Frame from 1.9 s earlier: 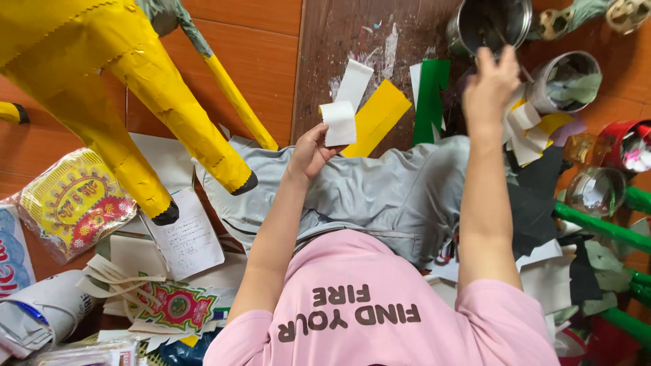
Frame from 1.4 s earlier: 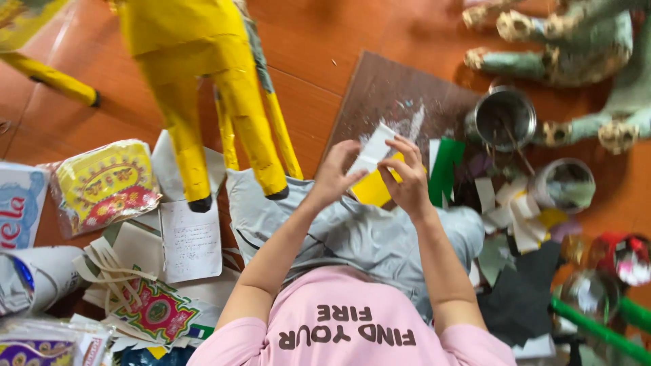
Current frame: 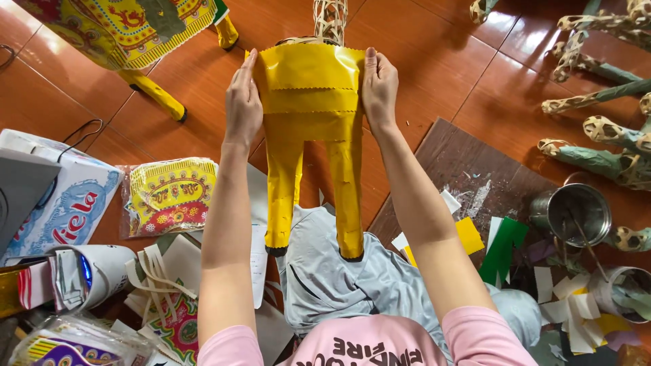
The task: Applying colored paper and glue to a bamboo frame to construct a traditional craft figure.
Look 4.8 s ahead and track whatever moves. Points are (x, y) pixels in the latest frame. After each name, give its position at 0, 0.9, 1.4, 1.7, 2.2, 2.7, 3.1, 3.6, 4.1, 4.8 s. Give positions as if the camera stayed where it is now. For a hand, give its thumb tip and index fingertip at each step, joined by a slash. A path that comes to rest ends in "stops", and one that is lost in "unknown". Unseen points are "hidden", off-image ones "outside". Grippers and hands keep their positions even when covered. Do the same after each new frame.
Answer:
bamboo horse figure with yellow and green paper: (310, 112) (313, 124) (321, 122) (322, 120) (324, 115) (319, 110) (324, 113) (331, 113) (371, 117) (394, 130)
yellow paper strip with white back: (307, 68) (309, 84) (315, 80) (316, 78) (315, 73) (311, 66) (315, 73) (316, 76) (384, 184) (369, 210)
left hand: (251, 79)/(254, 49) (263, 98)/(274, 79) (275, 98)/(298, 99) (274, 98)/(296, 100) (271, 85)/(295, 79) (250, 125)/(260, 111) (273, 187)/(273, 160) (292, 206)/(290, 174) (331, 173)/(330, 148) (340, 168)/(340, 162)
right hand: (372, 47)/(362, 72) (363, 84)/(370, 67) (370, 98)/(358, 74) (367, 101)/(358, 75) (366, 94)/(356, 71) (375, 109)/(366, 99) (369, 112)/(364, 105) (345, 220)/(340, 180) (378, 201)/(376, 179) (367, 199)/(370, 183)

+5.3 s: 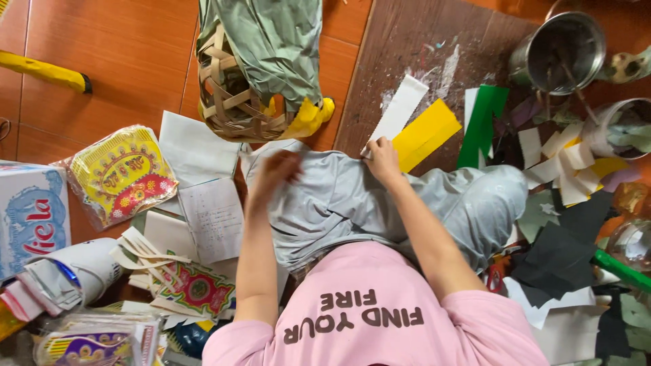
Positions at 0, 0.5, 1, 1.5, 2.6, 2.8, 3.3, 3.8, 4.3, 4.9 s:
yellow paper strip with white back: (398, 114) (392, 124) (380, 133) (367, 135) (376, 136) (382, 141) (384, 128) (381, 130) (377, 138) (373, 141)
thin wooden glue stick: (548, 91) (544, 97) (541, 100) (519, 99) (403, 138) (398, 125) (409, 182) (426, 167) (410, 137) (472, 115)
left hand: (292, 159)/(297, 159) (373, 153)/(364, 143) (358, 149)/(353, 143) (368, 154)/(367, 151) (375, 163)/(371, 149) (376, 164)/(377, 156) (372, 152)/(381, 153) (369, 152)/(380, 153) (369, 156)/(378, 155) (367, 135)/(380, 133)
right hand: (366, 158)/(369, 148) (424, 164)/(425, 157) (530, 107)/(539, 102) (514, 116)/(518, 106) (422, 156)/(415, 145) (413, 151)/(405, 137) (423, 215)/(417, 203) (440, 204)/(435, 190) (414, 153)/(410, 135) (430, 139)/(441, 123)

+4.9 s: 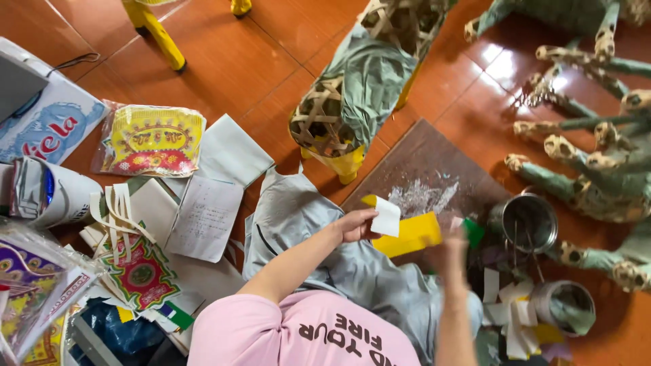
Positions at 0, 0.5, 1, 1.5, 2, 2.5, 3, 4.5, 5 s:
yellow paper strip with white back: (384, 216) (395, 213) (342, 191) (317, 203) (332, 158) (343, 152) (345, 153) (334, 156) (330, 157)
thin wooden glue stick: (467, 235) (523, 242) stops
left hand: (378, 211)/(388, 215) (388, 215)/(390, 209) (303, 180)/(305, 179) (291, 190)/(294, 186) (283, 115)/(298, 113) (309, 95)/(319, 100) (315, 97)/(315, 109) (295, 119)/(309, 103) (255, 135)/(257, 123)
right hand: (426, 239)/(440, 230) (397, 228)/(400, 215) (384, 214)/(387, 209) (348, 220)/(351, 211) (383, 179)/(380, 181) (389, 151)/(382, 149) (388, 149)/(402, 134) (379, 134)/(398, 116) (399, 169)/(419, 162)

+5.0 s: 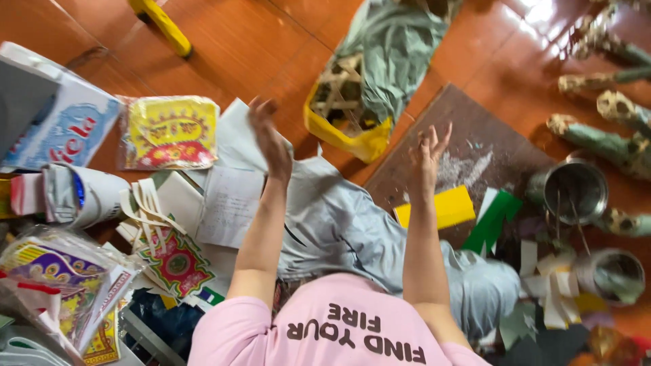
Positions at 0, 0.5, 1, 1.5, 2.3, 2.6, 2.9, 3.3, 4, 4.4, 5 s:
yellow paper strip with white back: (441, 208) (439, 204) (444, 201) (449, 200) (448, 203) (428, 196) (426, 188) (416, 189) (412, 187) (411, 187) (405, 183)
yellow paper strip with white back: hidden hidden hidden hidden (440, 216) (445, 195) stops
thin wooden glue stick: (558, 216) (558, 216) (558, 216) (558, 216) (558, 216) (570, 210) (587, 212) (560, 208) (445, 188) (438, 172) (421, 218)
left hand: (264, 115)/(266, 100) (389, 206)/(392, 197) (403, 207)/(397, 200) (411, 209)/(409, 194) (416, 209)/(419, 202) (412, 199)/(415, 189) (406, 191)/(405, 190) (398, 192)/(400, 195) (399, 204)/(400, 198) (396, 211)/(398, 202) (394, 203)/(400, 204)
right hand: (426, 138)/(449, 126) (415, 217)/(419, 211) (404, 216)/(417, 205) (401, 222)/(422, 202) (480, 198)/(482, 193) (551, 225)/(561, 218) (557, 235)/(563, 232) (527, 226)/(518, 221) (449, 225)/(447, 207) (440, 206)/(437, 191) (427, 249)/(423, 235)

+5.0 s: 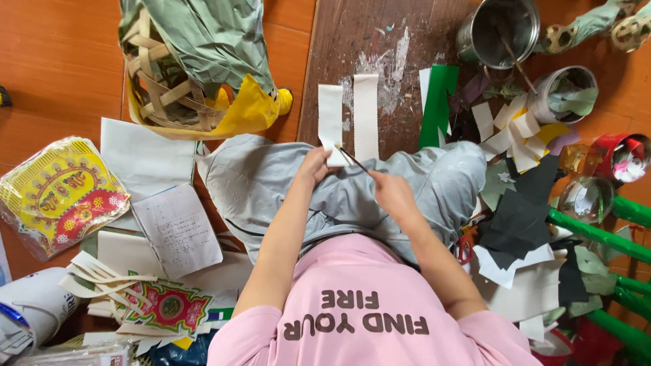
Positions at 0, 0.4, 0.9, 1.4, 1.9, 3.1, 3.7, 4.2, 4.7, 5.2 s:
yellow paper strip with white back: (331, 124) (339, 115) (347, 130) (333, 139) (280, 160) (201, 106) (211, 100) (194, 101) (191, 108) (191, 111)
thin wooden glue stick: (354, 161) (381, 176) (501, 48) (481, 69) stops
left hand: (333, 148)/(340, 145) (331, 120)/(342, 115) (331, 125)/(347, 120) (332, 156)/(322, 134) (235, 182)/(228, 176) (116, 70)/(132, 73) (130, 72)/(147, 53) (101, 101)/(121, 79) (105, 120)/(139, 77) (101, 116)/(137, 77)
right hand: (380, 181)/(369, 170) (399, 200)/(388, 181) (468, 81)/(473, 53) (343, 141)/(339, 135) (323, 146)/(319, 137) (251, 94)/(257, 98) (257, 87)/(263, 43) (250, 98)/(259, 53) (216, 125)/(236, 60) (252, 103)/(243, 65)

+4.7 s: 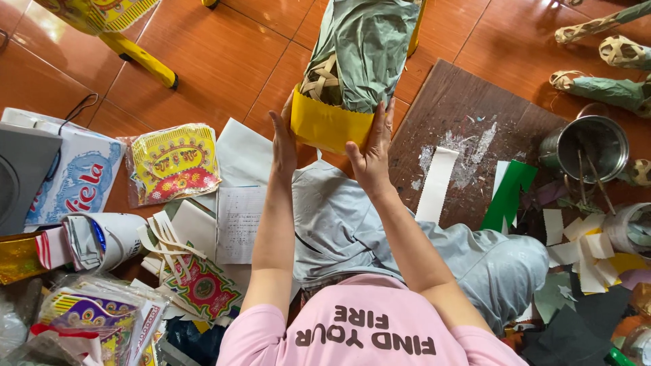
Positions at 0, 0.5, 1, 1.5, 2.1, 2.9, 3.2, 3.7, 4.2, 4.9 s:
yellow paper strip with white back: (436, 185) (436, 185) (436, 185) (431, 173) (434, 163) (457, 212) (449, 191) (449, 187) (428, 168) (432, 178)
yellow paper strip with white back: hidden hidden hidden (426, 174) (434, 160) (458, 206) (449, 186) (448, 181) (447, 188) (447, 188)
thin wooden glue stick: (581, 178) (581, 178) (581, 178) (581, 178) (581, 178) (581, 178) (590, 172) (610, 179) (589, 204) (604, 185)
left hand: (269, 111)/(298, 91) (266, 107)/(295, 90) (259, 105)/(283, 88) (367, 185)/(372, 182) (432, 191)/(434, 185) (444, 213)/(447, 204) (432, 202)/(430, 193) (422, 196)/(424, 188) (411, 180)/(415, 183) (415, 202)/(414, 191)
right hand: (346, 143)/(382, 102) (370, 137)/(382, 108) (359, 145)/(371, 109) (422, 191)/(439, 186) (429, 183)/(440, 183) (490, 202)/(493, 204) (566, 193)/(583, 184) (609, 202)/(607, 196) (575, 221)/(581, 210) (556, 205)/(541, 205)

